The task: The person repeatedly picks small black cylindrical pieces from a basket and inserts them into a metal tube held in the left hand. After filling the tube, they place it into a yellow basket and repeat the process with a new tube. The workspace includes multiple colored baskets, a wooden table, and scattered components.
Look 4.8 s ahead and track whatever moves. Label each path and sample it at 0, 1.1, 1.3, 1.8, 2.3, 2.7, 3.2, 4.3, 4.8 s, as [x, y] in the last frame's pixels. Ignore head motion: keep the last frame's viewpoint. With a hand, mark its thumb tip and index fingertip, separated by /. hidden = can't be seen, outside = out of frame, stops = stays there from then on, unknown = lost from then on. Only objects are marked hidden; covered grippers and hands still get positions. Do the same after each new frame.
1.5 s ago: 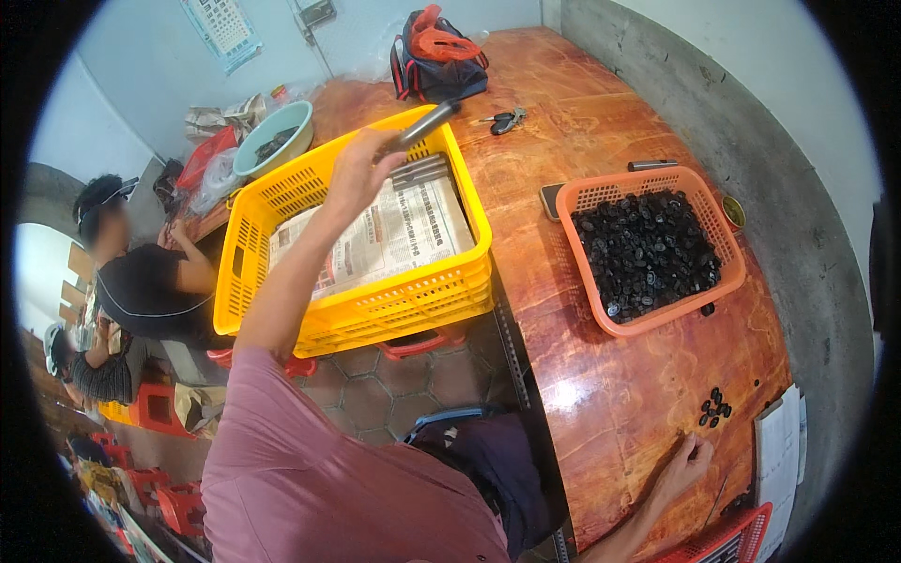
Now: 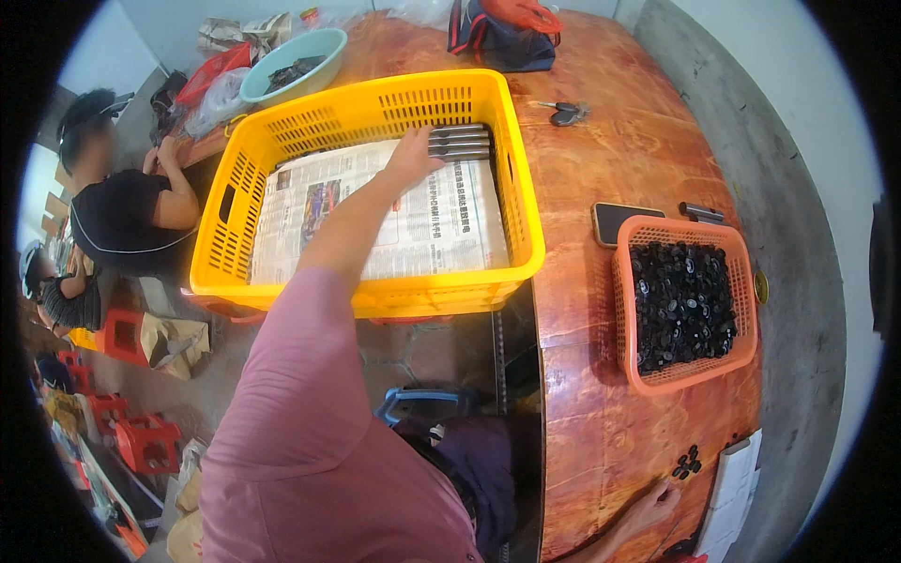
metal tube with black cap: hidden hidden hidden outside outside outside outside [673, 475] [676, 476]
left hand: [439, 164]/[432, 130] [466, 161]/[471, 131] [456, 130]/[454, 113] [565, 123]/[573, 85] [635, 448]/[665, 443] [627, 449]/[647, 437] [631, 448]/[643, 442] [669, 454]/[670, 450] [659, 467]/[673, 455]
right hand: [671, 480]/[664, 490] [654, 481]/[649, 486] [654, 476]/[648, 482] [652, 464]/[650, 471] [664, 549]/[673, 545] outside outside [670, 483]/[681, 482] [674, 476]/[680, 474]

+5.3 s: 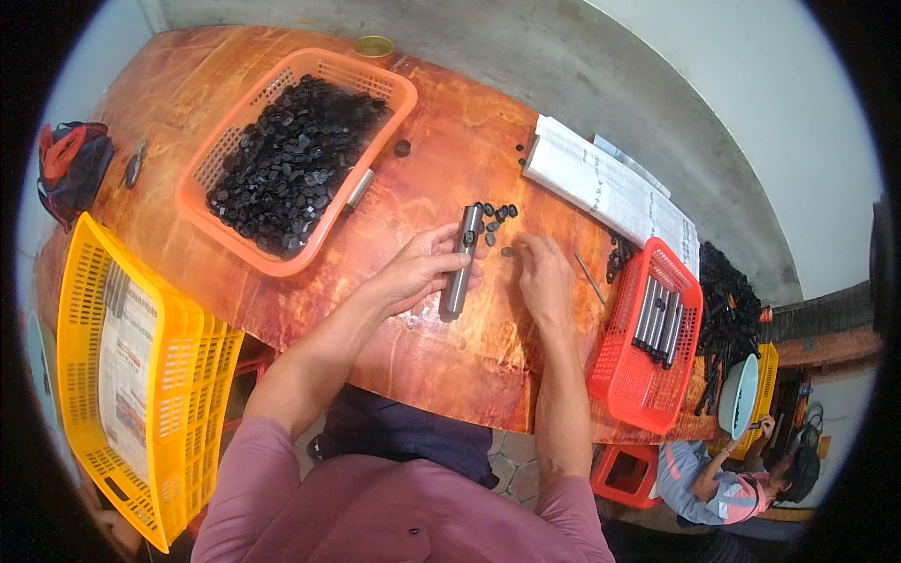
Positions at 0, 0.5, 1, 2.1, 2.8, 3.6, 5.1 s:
metal tube with black cap: [462, 260] [463, 261] [467, 265] [451, 273] [469, 283] [483, 305] [478, 310]
small black oval button: [508, 252] [510, 257] [512, 258] [494, 264] [492, 268] [483, 279] hidden
left hand: [469, 258]/[477, 236] [473, 257]/[480, 234] [476, 263]/[485, 238] [457, 238]/[482, 247] [473, 258]/[484, 263] [453, 310]/[472, 278] [454, 322]/[465, 298]
right hand: [524, 250]/[523, 241] [509, 262]/[515, 247] [513, 264]/[520, 251] [493, 273]/[496, 256] [491, 274]/[490, 268] [487, 277]/[480, 274] [489, 296]/[491, 293]

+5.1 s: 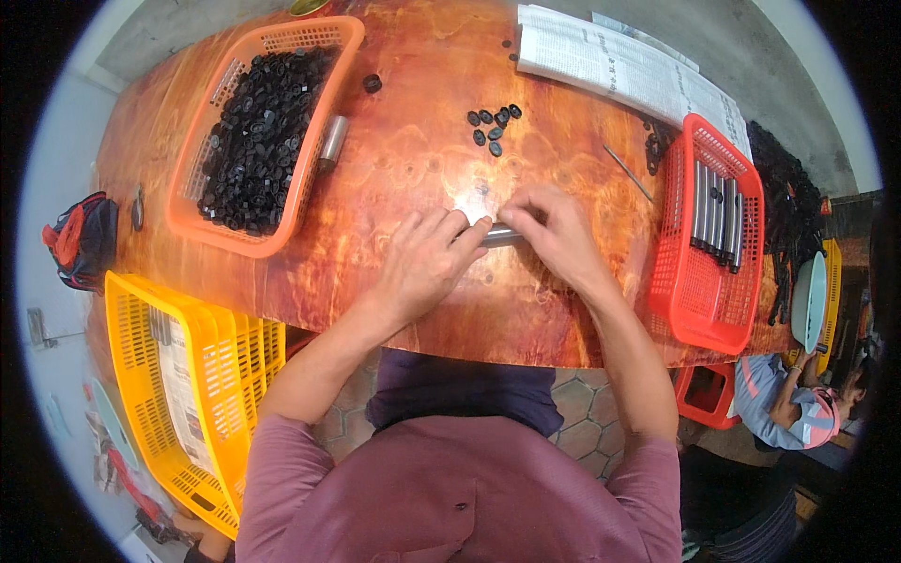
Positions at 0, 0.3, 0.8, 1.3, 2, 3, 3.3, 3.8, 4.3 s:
metal tube with black cap: [486, 236] [483, 238] [480, 248] [480, 231] [481, 220] [426, 226] [412, 230] [418, 222] [465, 194]
left hand: [478, 253]/[482, 224] [478, 251]/[480, 224] [471, 267]/[475, 237] [479, 250]/[478, 219] [481, 236]/[476, 204] [421, 184]/[448, 207] [411, 182]/[438, 208] [413, 182]/[437, 204] [476, 193]/[466, 178]
right hand: [510, 215]/[513, 212] [488, 174]/[501, 173] [489, 182]/[500, 184] [492, 171]/[502, 167] [528, 146]/[519, 165] [518, 151]/[514, 184] [499, 160]/[495, 190] [501, 161]/[495, 190] [527, 150]/[517, 176]

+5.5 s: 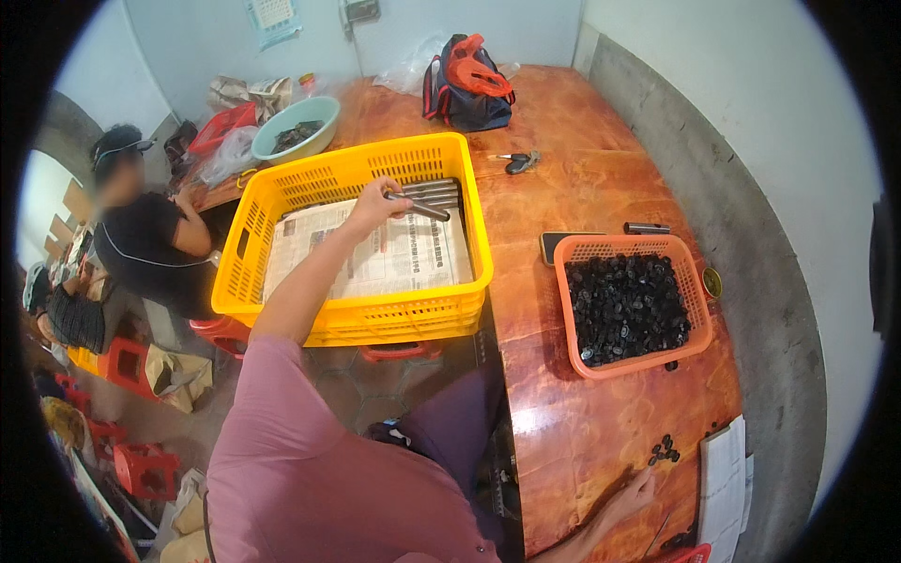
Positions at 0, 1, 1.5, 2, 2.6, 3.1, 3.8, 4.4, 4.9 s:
metal tube with black cap: [418, 207] [432, 217] stops
left hand: [409, 201]/[401, 193] [411, 224]/[404, 210] [412, 225]/[405, 214] [409, 223]/[402, 214] [411, 226]/[403, 214] [451, 230]/[446, 199] [455, 223]/[445, 193] [440, 197]/[438, 170] [570, 166]/[580, 123]
right hand: [651, 468]/[633, 479] [653, 472]/[634, 487] [651, 472]/[634, 486] [652, 473]/[633, 484] [654, 471]/[633, 482] [654, 472]/[635, 489] [652, 474]/[634, 489] [638, 466]/[625, 473] [599, 477]/[602, 476]

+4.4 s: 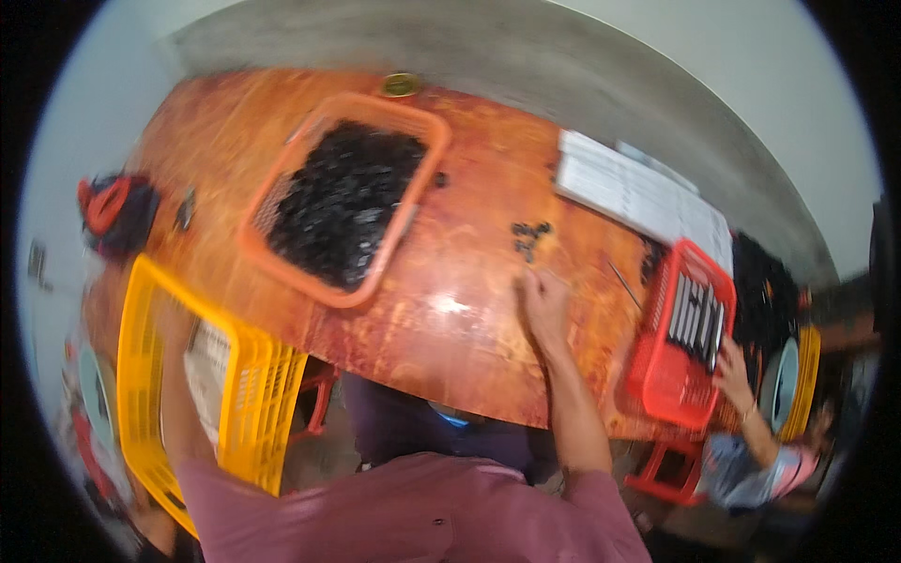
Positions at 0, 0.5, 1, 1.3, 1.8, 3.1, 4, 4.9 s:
metal tube with black cap: [717, 335] [717, 335] [713, 337] [710, 334] [588, 332] [498, 333] stops
thin metal rod tool: [625, 286] [625, 286] [625, 286] [625, 286] [625, 286] [586, 310] [551, 318] [547, 312]
left hand: [189, 296]/[169, 282] [154, 212]/[123, 182] [506, 383]/[516, 339] [505, 378]/[515, 344] [513, 347]/[517, 318] [504, 326]/[509, 317] [507, 334]/[510, 315] [509, 336]/[510, 317]
right hand: [529, 274]/[528, 288] [507, 323]/[512, 316] [703, 354]/[718, 351] [701, 351]/[716, 349] [584, 363]/[602, 349] [592, 305]/[593, 298] [562, 316]/[554, 309] [547, 309]/[542, 309]

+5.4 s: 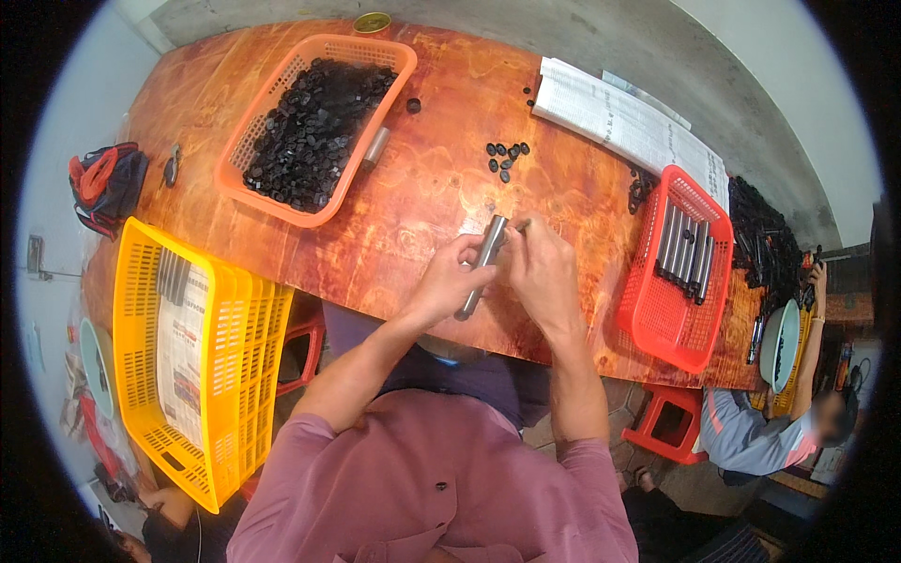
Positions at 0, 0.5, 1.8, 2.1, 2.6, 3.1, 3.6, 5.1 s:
thin metal rod tool: [518, 229] [538, 242] [536, 233] [532, 239] [532, 242] [557, 270] [540, 263] [533, 265]
left hand: [492, 265]/[492, 245] [485, 255]/[489, 244] [483, 253]/[488, 243] [481, 253]/[486, 244] [479, 253]/[487, 244] [477, 288]/[489, 254] [474, 269]/[493, 259] [478, 278]/[488, 258]
right hand: [513, 229]/[516, 228] [548, 237]/[539, 235] [542, 226]/[535, 228] [542, 235]/[533, 233] [540, 237]/[531, 235] [575, 267]/[565, 260] [550, 260]/[541, 252] [539, 260]/[529, 256]

